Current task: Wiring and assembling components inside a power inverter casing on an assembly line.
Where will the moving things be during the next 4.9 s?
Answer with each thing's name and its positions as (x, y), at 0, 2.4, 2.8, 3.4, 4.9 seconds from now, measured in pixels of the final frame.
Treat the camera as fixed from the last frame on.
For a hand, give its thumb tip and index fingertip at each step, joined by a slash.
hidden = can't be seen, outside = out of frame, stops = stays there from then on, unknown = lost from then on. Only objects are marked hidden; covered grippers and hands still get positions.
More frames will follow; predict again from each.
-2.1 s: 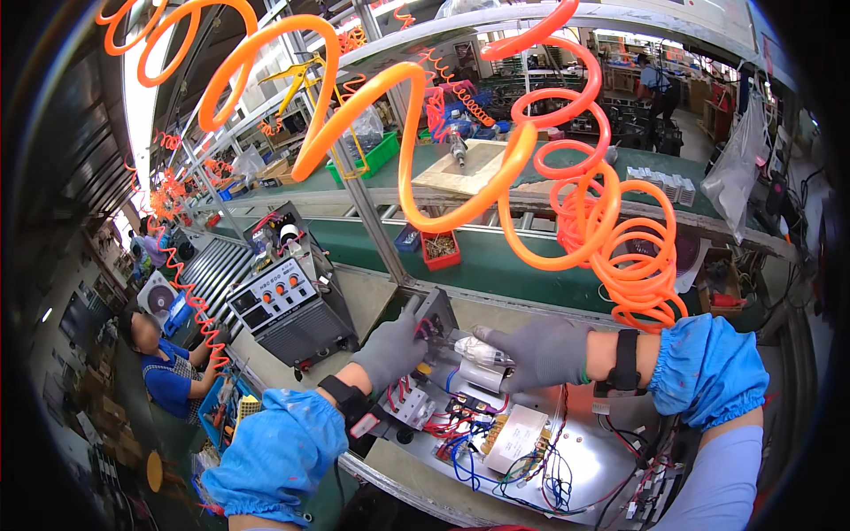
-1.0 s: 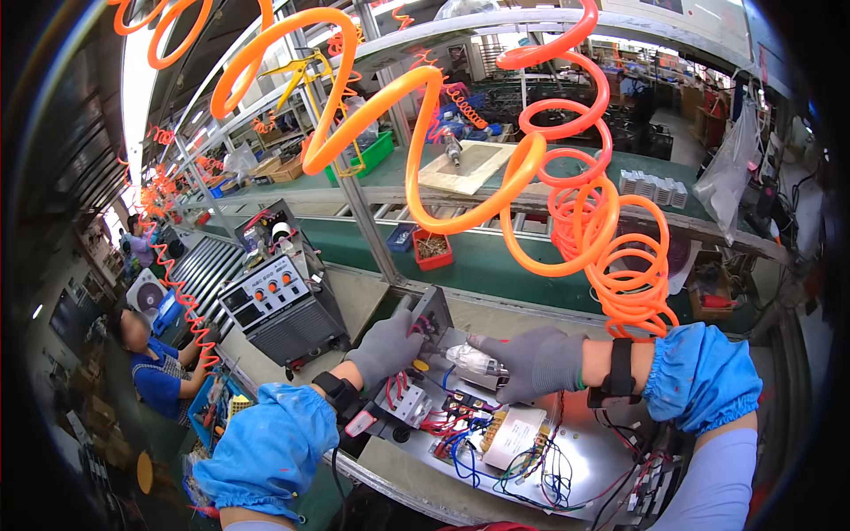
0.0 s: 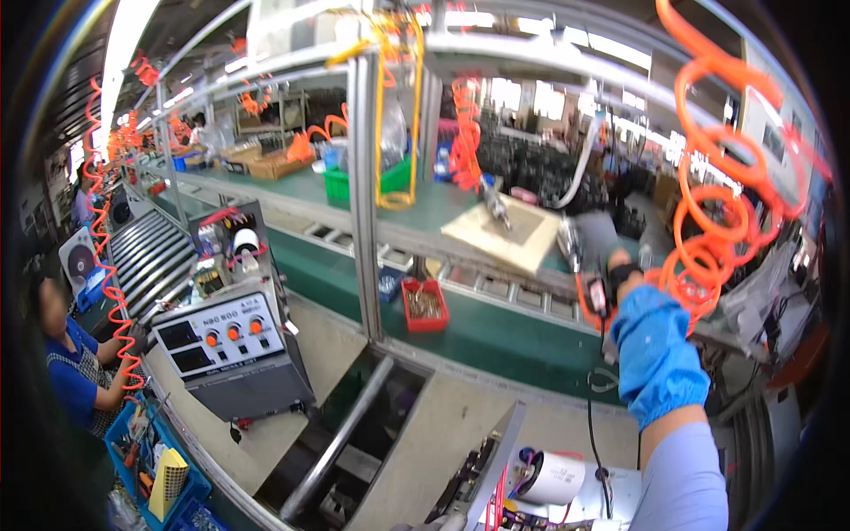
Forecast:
silver pneumatic screwdriver: (570, 246) (587, 252) stops
red glue squeeze bottle: hidden hidden hidden outside (604, 507)
left hand: outside/(462, 517) outside outside outside (593, 509)/(598, 499)

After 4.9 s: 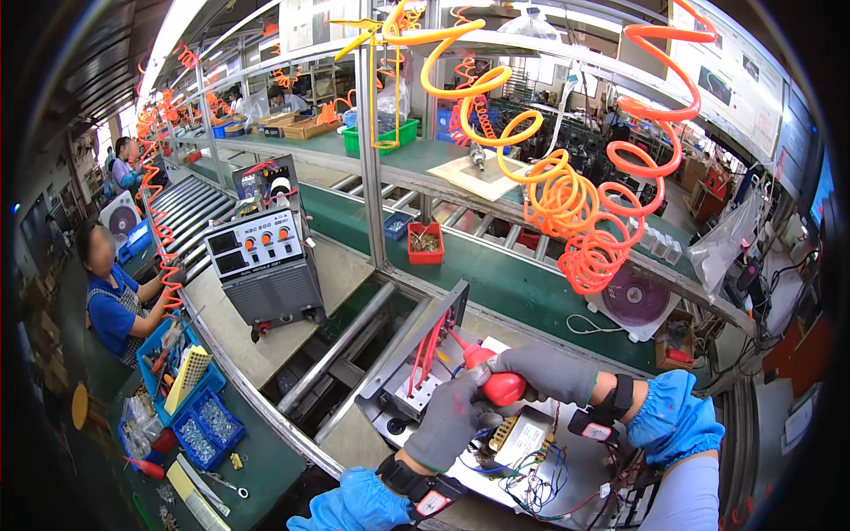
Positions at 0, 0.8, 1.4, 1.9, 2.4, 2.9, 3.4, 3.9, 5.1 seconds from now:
red glue squeeze bottle: (494, 377) (492, 385) (491, 394) (561, 398) (583, 378) (591, 376) (619, 396) outside (499, 519)
left hand: (480, 372)/(495, 374) (479, 380)/(499, 382) (476, 387)/(494, 384) (426, 369)/(404, 359) (450, 340)/(435, 341) (451, 373)/(451, 359) (395, 393)/(391, 350) (380, 390)/(391, 357) (377, 397)/(387, 362)
right hand: (492, 363)/(502, 387) (490, 365)/(496, 391) (489, 378)/(495, 397) (566, 408)/(551, 414) (600, 388)/(576, 401) (609, 388)/(584, 397) (651, 436)/(639, 368) outside outside/(523, 520)

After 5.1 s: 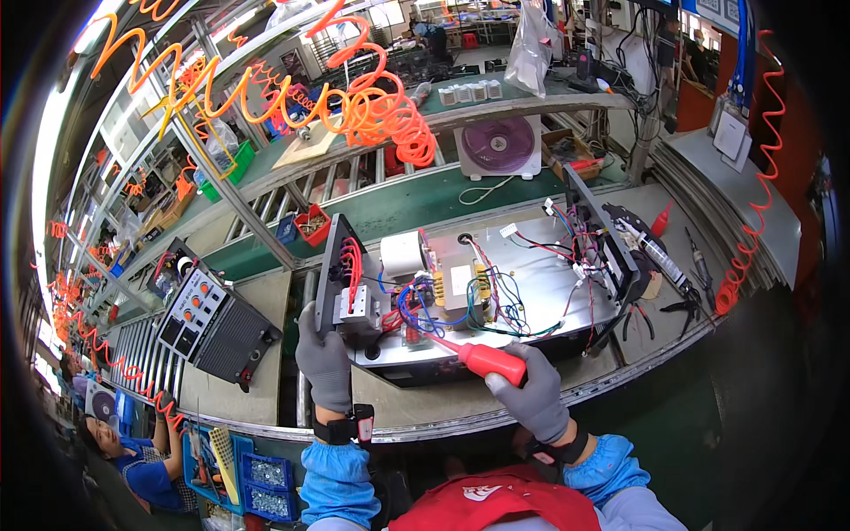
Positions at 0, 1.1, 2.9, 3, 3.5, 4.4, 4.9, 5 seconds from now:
red glue squeeze bottle: (489, 362) (494, 346) (624, 363) (620, 352) (620, 340) (626, 342) (624, 335) (630, 334)
right hand: (491, 379)/(511, 350) (498, 360)/(515, 333) (617, 383)/(645, 371) (611, 370)/(639, 359) (613, 356)/(638, 346) (617, 359)/(645, 350) stops

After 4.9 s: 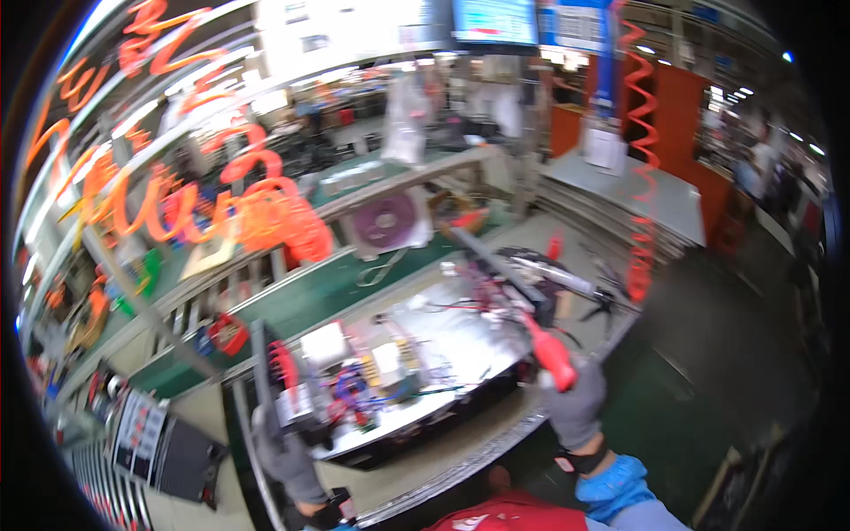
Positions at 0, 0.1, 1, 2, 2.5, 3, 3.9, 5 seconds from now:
red glue squeeze bottle: (551, 356) (556, 353) hidden (533, 290) (522, 293) (535, 303) (517, 318) (523, 374)
open inverter chassis with wiring: (392, 361) (391, 363) (388, 381) (388, 373) (393, 375) (385, 375) (391, 376) (403, 374)
left hand: (287, 438)/(262, 405) (287, 434)/(271, 410) (331, 472)/(304, 448) (318, 470)/(300, 452) (318, 479)/(302, 458) (321, 472)/(301, 456) (324, 470)/(303, 454) (313, 485)/(296, 461)
right hand: (551, 377)/(571, 362) (558, 375)/(575, 359) (500, 292)/(495, 275) (541, 304)/(542, 270) (531, 304)/(534, 282) (546, 316)/(544, 289) (525, 325)/(523, 316) (521, 384)/(533, 368)

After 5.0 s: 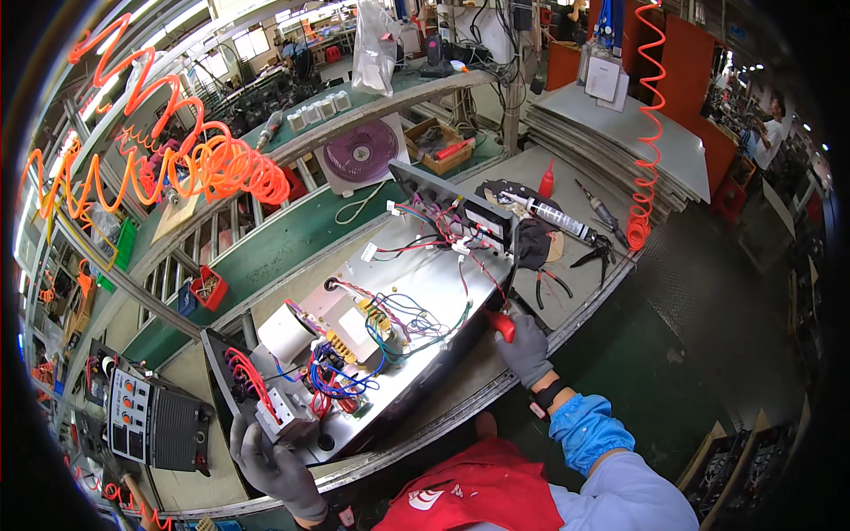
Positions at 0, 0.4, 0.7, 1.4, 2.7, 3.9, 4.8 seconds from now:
red glue squeeze bottle: (501, 324) (513, 340) (486, 387) (472, 383) (441, 172) (564, 262) (476, 232)
open inverter chassis with wiring: (361, 327) (359, 329) (356, 328) (358, 331) (352, 299) (336, 293) (362, 282)
left hand: (274, 452)/(255, 427) (274, 454)/(255, 427) (275, 452)/(256, 426) (275, 449)/(259, 426) (221, 376)/(234, 387) (343, 466)/(347, 436) (289, 438)/(320, 447)
right hand: (499, 335)/(512, 318) (512, 347)/(526, 328) (493, 385)/(497, 379) (476, 384)/(481, 377) (437, 173)/(446, 175) (600, 269)/(582, 246) (486, 216)/(479, 220)

